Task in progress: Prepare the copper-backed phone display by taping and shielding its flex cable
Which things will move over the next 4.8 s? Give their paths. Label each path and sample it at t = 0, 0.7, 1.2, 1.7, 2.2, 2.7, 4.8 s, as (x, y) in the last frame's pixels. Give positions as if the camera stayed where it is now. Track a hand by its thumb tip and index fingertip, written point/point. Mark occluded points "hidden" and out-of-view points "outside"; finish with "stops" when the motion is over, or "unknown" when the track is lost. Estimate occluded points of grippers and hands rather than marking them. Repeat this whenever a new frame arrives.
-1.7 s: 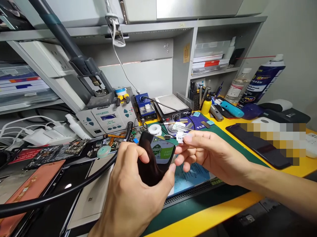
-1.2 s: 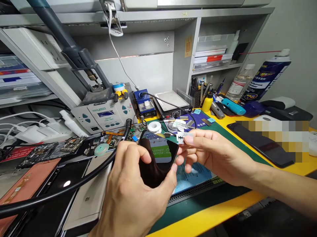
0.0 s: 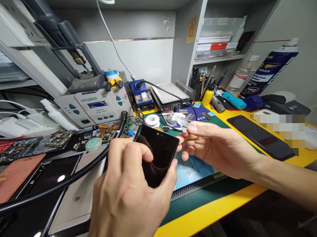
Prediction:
copper-backed phone display: (154, 165) (156, 167) (159, 168) (160, 168) (160, 170) (133, 192) hidden
razor blade: (187, 128) (185, 129) (185, 130) (184, 130) (185, 127) (196, 126) (193, 136)
left hand: (167, 158)/(152, 158) (169, 162)/(151, 161) (166, 163)/(152, 163) (166, 162)/(155, 163) (167, 167)/(153, 161) (118, 140)/(183, 173) unknown
right hand: (188, 128)/(186, 136) (186, 130)/(186, 136) (186, 131)/(186, 139) (185, 131)/(184, 138) (186, 127)/(186, 134) (194, 130)/(197, 147) (190, 142)/(193, 150)

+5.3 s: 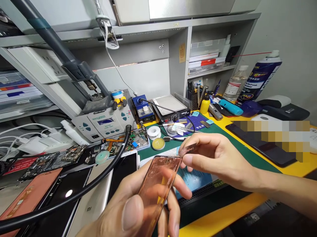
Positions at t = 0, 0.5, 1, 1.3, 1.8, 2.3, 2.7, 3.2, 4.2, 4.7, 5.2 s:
copper-backed phone display: hidden (164, 212) (171, 197) (168, 191) (170, 187) (170, 187) (170, 187) (170, 186) (169, 185) (106, 188) (134, 176)
razor blade: (189, 149) (180, 155) (179, 152) (180, 151) (180, 152) (180, 152) (180, 152) (179, 152) (179, 152) (181, 147) (178, 154)
right hand: (181, 161)/(183, 157) (179, 160)/(178, 164) (175, 155)/(176, 158) (175, 158)/(176, 159) (175, 159)/(177, 162) (175, 159)/(177, 162) (175, 159)/(177, 162) (176, 160)/(178, 162) (175, 158)/(178, 161) (178, 154)/(182, 157) (175, 161)/(180, 166)

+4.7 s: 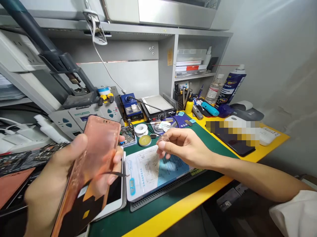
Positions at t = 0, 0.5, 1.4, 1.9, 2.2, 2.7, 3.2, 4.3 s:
copper-backed phone display: (89, 176) (118, 167) (134, 180) (143, 187) (143, 188) (142, 188) (137, 190) (137, 190)
razor blade: (162, 140) (160, 146) (165, 143) (171, 143) (172, 144) (172, 143) (169, 142) (169, 143)
left hand: (92, 136)/(122, 139) (113, 135)/(138, 133) (139, 152)/(159, 155) (148, 161)/(166, 163) (149, 163)/(166, 163) (148, 161)/(165, 162) (141, 158)/(162, 161) (142, 160)/(163, 162)
right hand: (159, 145)/(163, 148) (157, 151)/(162, 157) (162, 148)/(166, 156) (170, 150)/(172, 159) (170, 150)/(170, 158) (170, 149)/(171, 156) (168, 146)/(169, 155) (167, 148)/(167, 155)

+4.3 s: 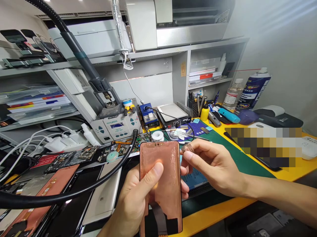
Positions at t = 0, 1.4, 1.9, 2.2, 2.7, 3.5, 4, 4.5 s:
copper-backed phone display: (160, 188) (161, 188) (161, 188) (161, 188) (161, 188) (151, 197) (143, 194) (149, 192)
razor blade: (186, 149) (187, 150) (186, 150) (186, 150) (186, 150) (179, 145) (175, 150) (173, 162)
left hand: (163, 163)/(181, 167) (165, 163)/(180, 166) (165, 162)/(180, 165) (165, 162)/(180, 164) (165, 162)/(180, 164) (168, 168)/(175, 180) (163, 170)/(157, 174) (162, 174)/(155, 164)
right hand: (185, 153)/(185, 160) (185, 155)/(185, 162) (185, 155)/(186, 163) (185, 156)/(185, 164) (185, 154)/(185, 162) (178, 145)/(180, 152) (177, 153)/(175, 152) (175, 162)/(175, 162)

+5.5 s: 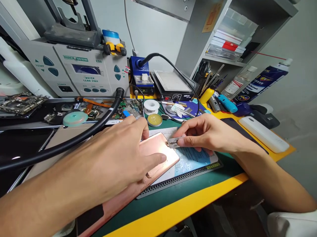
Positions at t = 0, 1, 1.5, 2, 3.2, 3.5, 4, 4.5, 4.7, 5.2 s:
left hand: (164, 152)/(142, 144) (167, 149)/(144, 143) (161, 149)/(144, 145) (159, 150)/(143, 146) (157, 150)/(143, 145) (157, 148)/(142, 146) (159, 149)/(143, 144) (163, 149)/(144, 145) (160, 150)/(143, 145) (156, 150)/(144, 146)
right hand: (177, 143)/(174, 143) (177, 146)/(174, 145) (176, 147)/(174, 145) (175, 147)/(173, 146) (174, 150)/(172, 147) (177, 146)/(174, 143) stops

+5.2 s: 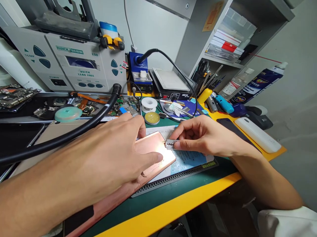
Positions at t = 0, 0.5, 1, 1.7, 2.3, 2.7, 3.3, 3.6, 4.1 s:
copper-backed phone display: (125, 186) (126, 186) (125, 186) (125, 187) (125, 187) (126, 187) (126, 185) (129, 177) (132, 165)
razor blade: (172, 144) (172, 144) (173, 145) (175, 145) (174, 145) (175, 143) (175, 145) (179, 136) (184, 121)
left hand: (153, 148)/(140, 144) (156, 147)/(139, 141) (151, 149)/(138, 143) (151, 148)/(138, 141) (152, 149)/(138, 142) (155, 148)/(139, 141) (158, 144)/(138, 144) (157, 141)/(140, 146) (145, 133)/(135, 133)
right hand: (174, 146)/(172, 144) (174, 147)/(172, 145) (176, 147)/(173, 145) (177, 148)/(174, 146) (176, 147)/(173, 146) (177, 146)/(173, 144) (178, 148)/(173, 144) (183, 140)/(180, 136) (187, 123)/(181, 120)

